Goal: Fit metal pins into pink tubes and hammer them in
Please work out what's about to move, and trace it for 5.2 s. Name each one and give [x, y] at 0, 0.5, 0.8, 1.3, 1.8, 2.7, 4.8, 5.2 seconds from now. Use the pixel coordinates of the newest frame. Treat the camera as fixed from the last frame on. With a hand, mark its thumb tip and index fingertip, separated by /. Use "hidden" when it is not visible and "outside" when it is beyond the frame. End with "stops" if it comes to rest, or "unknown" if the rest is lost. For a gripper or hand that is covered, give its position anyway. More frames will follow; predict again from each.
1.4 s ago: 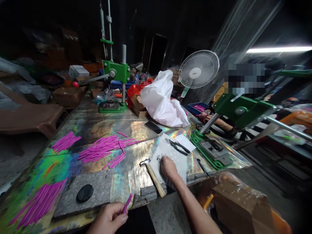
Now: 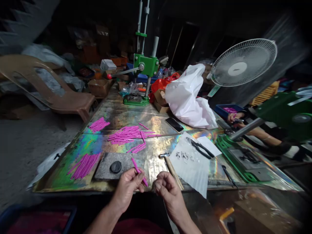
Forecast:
wooden-handled hammer: [171, 169] [171, 169] [171, 169] [170, 166] [170, 167] [168, 162] hidden [171, 163]
pink tube: [139, 172] [138, 173] [139, 173] [134, 170] [101, 162] [111, 162] hidden hidden
small metal pin: [156, 182] [148, 186] [149, 186] [144, 182] hidden hidden hidden hidden
left hand: [146, 173]/[145, 176] [145, 174]/[144, 176] [144, 174]/[144, 178] [139, 170]/[137, 173] [107, 162]/[106, 164] [112, 165]/[115, 169] unknown
right hand: [158, 182]/[159, 180] [150, 186]/[153, 184] [151, 184]/[153, 179] [170, 170]/[169, 171] [170, 172]/[172, 173] [166, 168]/[168, 170] unknown

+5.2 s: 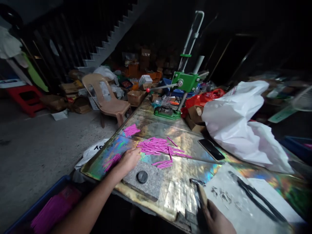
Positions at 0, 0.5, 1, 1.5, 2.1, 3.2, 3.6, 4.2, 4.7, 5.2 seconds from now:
wooden-handled hammer: [202, 194] [201, 194] [205, 202] [205, 202] [205, 202] [205, 202] [205, 202] [205, 202] [202, 197] [202, 196]
pink tube: hidden hidden [175, 162] [181, 199] [177, 193] [169, 189] [169, 192] [160, 184] [133, 165] [133, 166]
small metal pin: hidden hidden hidden hidden hidden [181, 208] [179, 212] [171, 203] hidden hidden
right hand: [203, 203]/[203, 201] [204, 205]/[202, 200] [208, 203]/[207, 191] [195, 207]/[191, 219] [230, 203]/[226, 202] [185, 211]/[185, 208] [183, 211]/[183, 207] [187, 204]/[186, 200] [202, 204]/[204, 204] [201, 204]/[204, 203]

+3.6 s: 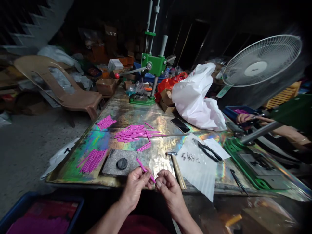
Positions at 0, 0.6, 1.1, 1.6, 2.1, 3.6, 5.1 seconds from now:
wooden-handled hammer: [177, 169] [177, 169] [175, 165] [175, 164] [175, 165] [140, 150] hidden
pink tube: [146, 170] [137, 167] [109, 158] [110, 159] [111, 160] [121, 161] hidden
small metal pin: [156, 183] [148, 178] hidden hidden hidden hidden hidden
left hand: [152, 171]/[152, 174] [140, 166]/[140, 169] [114, 158]/[114, 159] [114, 161]/[116, 163] [115, 162]/[118, 164] [117, 163]/[123, 167] [94, 163]/[96, 163]
right hand: [158, 181]/[159, 178] [162, 174]/[161, 172] [175, 170]/[177, 169] [174, 170]/[177, 169] [175, 171]/[178, 169] [152, 173]/[144, 151] unknown

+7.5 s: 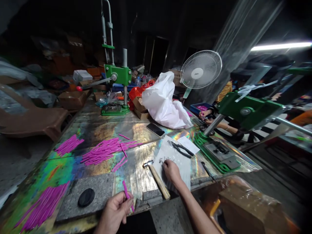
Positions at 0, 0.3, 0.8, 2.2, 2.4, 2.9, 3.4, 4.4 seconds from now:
pink tube: [128, 196] [128, 198] [127, 202] [110, 198] [112, 199] [114, 198] [66, 197] [72, 197]
small metal pin: hidden hidden [166, 167] [126, 212] [126, 211] [126, 210] hidden hidden
left hand: [135, 199]/[134, 200] [134, 200]/[133, 203] [134, 206]/[133, 208] [117, 199]/[119, 201] [119, 199]/[120, 201] [121, 199]/[122, 203] [77, 196]/[78, 198] [76, 201]/[80, 202]
right hand: [165, 164]/[163, 166] [162, 164]/[163, 166] [166, 169]/[165, 167] [127, 209]/[133, 219] [128, 208]/[133, 219] [126, 207]/[132, 216] [158, 180]/[159, 176] [156, 182]/[158, 183]

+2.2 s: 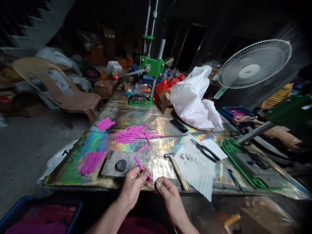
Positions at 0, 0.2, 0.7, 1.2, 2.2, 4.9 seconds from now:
pink tube: [143, 168] [144, 169] [145, 170] [112, 157] [113, 160] hidden
left hand: [150, 170]/[149, 172] [151, 171]/[150, 173] [152, 172]/[151, 175] [120, 159]/[119, 160] [116, 163]/[118, 165] [140, 145]/[139, 147]
right hand: [157, 180]/[159, 190] [157, 180]/[160, 190] [155, 179]/[158, 187] [178, 169]/[179, 167] [176, 171]/[177, 173] [180, 173]/[180, 170]

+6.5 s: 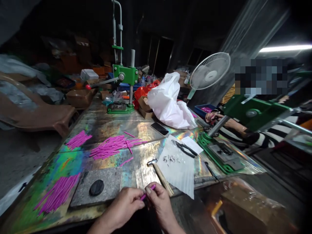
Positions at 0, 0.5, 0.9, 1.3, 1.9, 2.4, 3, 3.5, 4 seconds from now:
pink tube: [148, 192] [142, 192] [137, 187] [124, 186] [115, 192] [116, 193] [85, 190] [78, 189] [82, 187]
small metal pin: hidden hidden hidden [138, 195] [127, 202] [128, 204] hidden hidden hidden
left hand: [142, 202]/[144, 210] [140, 199]/[141, 209] [140, 194]/[141, 201] [131, 188]/[132, 188] [121, 193]/[124, 193] [122, 193]/[125, 197] [93, 190]/[95, 191] [86, 189]/[87, 191] [88, 189]/[91, 190]
right hand: [146, 191]/[146, 195] [167, 161]/[168, 164] [166, 165]/[168, 169] [141, 195]/[142, 200] [129, 202]/[133, 202] [129, 202]/[133, 197] [152, 181]/[154, 178] [159, 179]/[162, 176] [160, 180]/[162, 178]

